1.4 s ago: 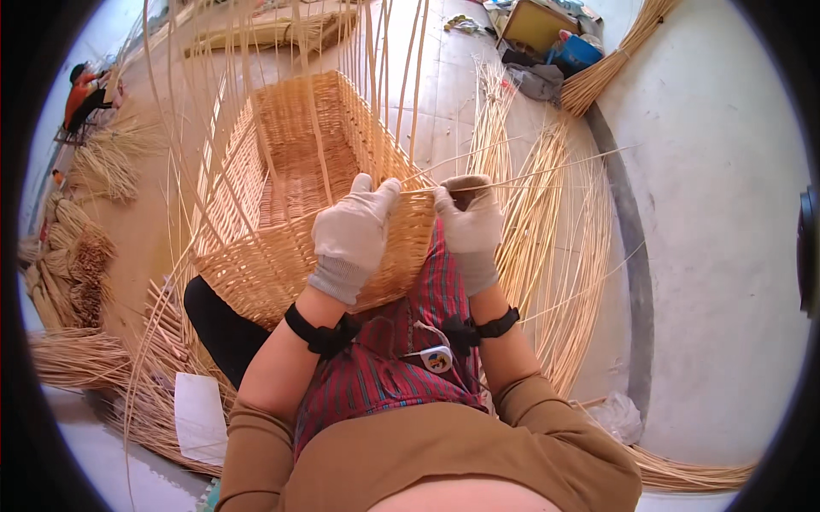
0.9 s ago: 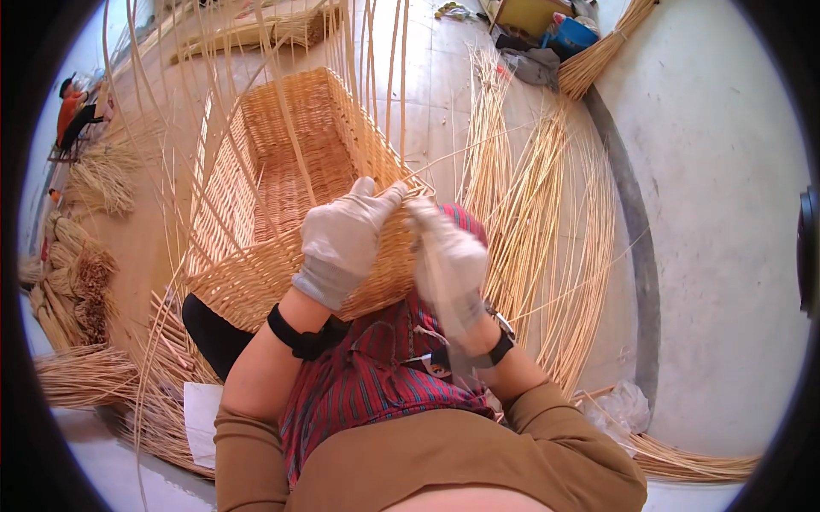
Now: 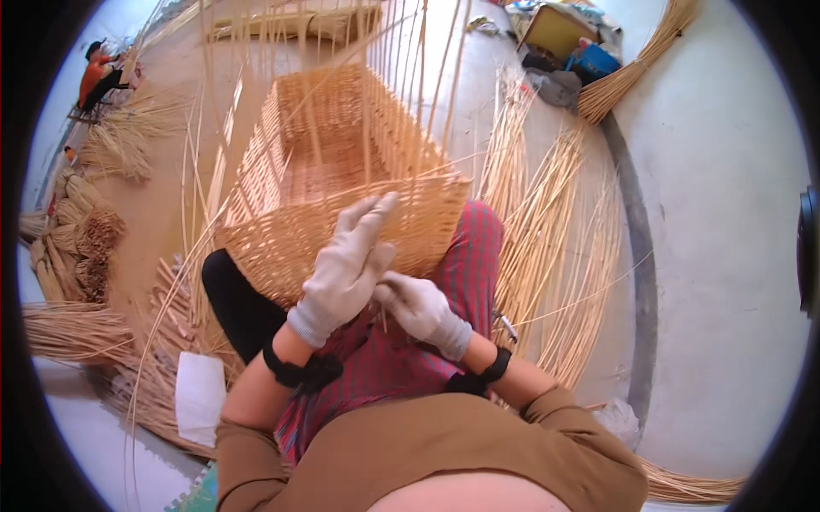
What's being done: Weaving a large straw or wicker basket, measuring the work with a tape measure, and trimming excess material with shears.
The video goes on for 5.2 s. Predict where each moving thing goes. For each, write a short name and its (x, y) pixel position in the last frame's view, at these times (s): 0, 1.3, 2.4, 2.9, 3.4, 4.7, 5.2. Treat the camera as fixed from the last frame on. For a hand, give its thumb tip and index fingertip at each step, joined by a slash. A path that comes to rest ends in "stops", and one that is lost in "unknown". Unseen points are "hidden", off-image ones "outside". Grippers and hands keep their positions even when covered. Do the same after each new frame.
rectangular wicker basket: (340, 186) (326, 196) (340, 188) (339, 187) (361, 184) (328, 181) (335, 174)
long wicker weaving strand: (154, 326) (174, 351) (182, 288) (182, 288) (223, 237) (243, 291) (224, 243)
left hand: (379, 235)/(394, 199) (259, 218)/(251, 200) (333, 225)/(327, 182) (380, 217)/(390, 185) (253, 229)/(226, 216) (368, 215)/(374, 180) (264, 222)/(244, 197)
right hand: (381, 291)/(378, 290) (326, 185)/(333, 181) (436, 160)/(446, 138) (500, 184)/(501, 161) (302, 168)/(285, 167) (442, 190)/(452, 165) (207, 278)/(209, 272)

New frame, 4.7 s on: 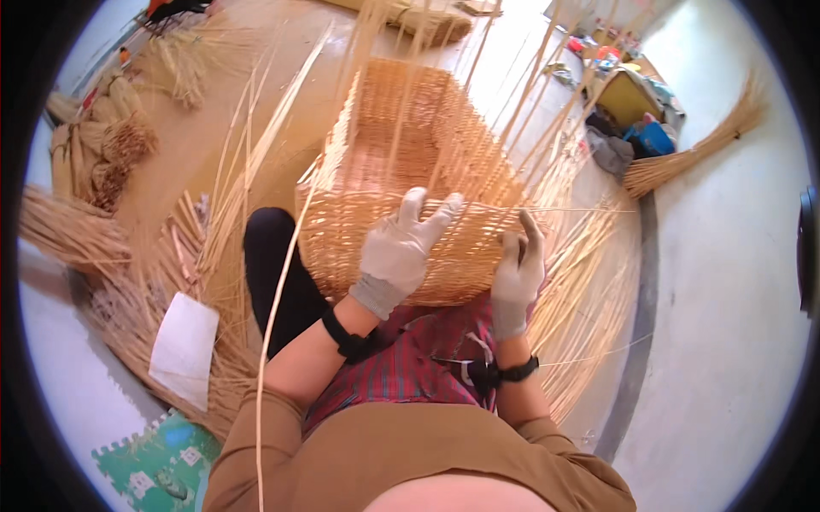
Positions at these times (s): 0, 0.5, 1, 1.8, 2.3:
long wicker weaving strand: (284, 269) (277, 213) (253, 276) (373, 210) (431, 207)
left hand: (434, 231)/(453, 201) (331, 207)/(314, 174) (305, 203)/(311, 174) (325, 205)/(317, 191) (325, 205)/(342, 188)
right hand: (509, 228)/(523, 207) (251, 246)/(255, 240) (257, 272)/(264, 250) (390, 202)/(379, 195) (456, 215)/(458, 200)

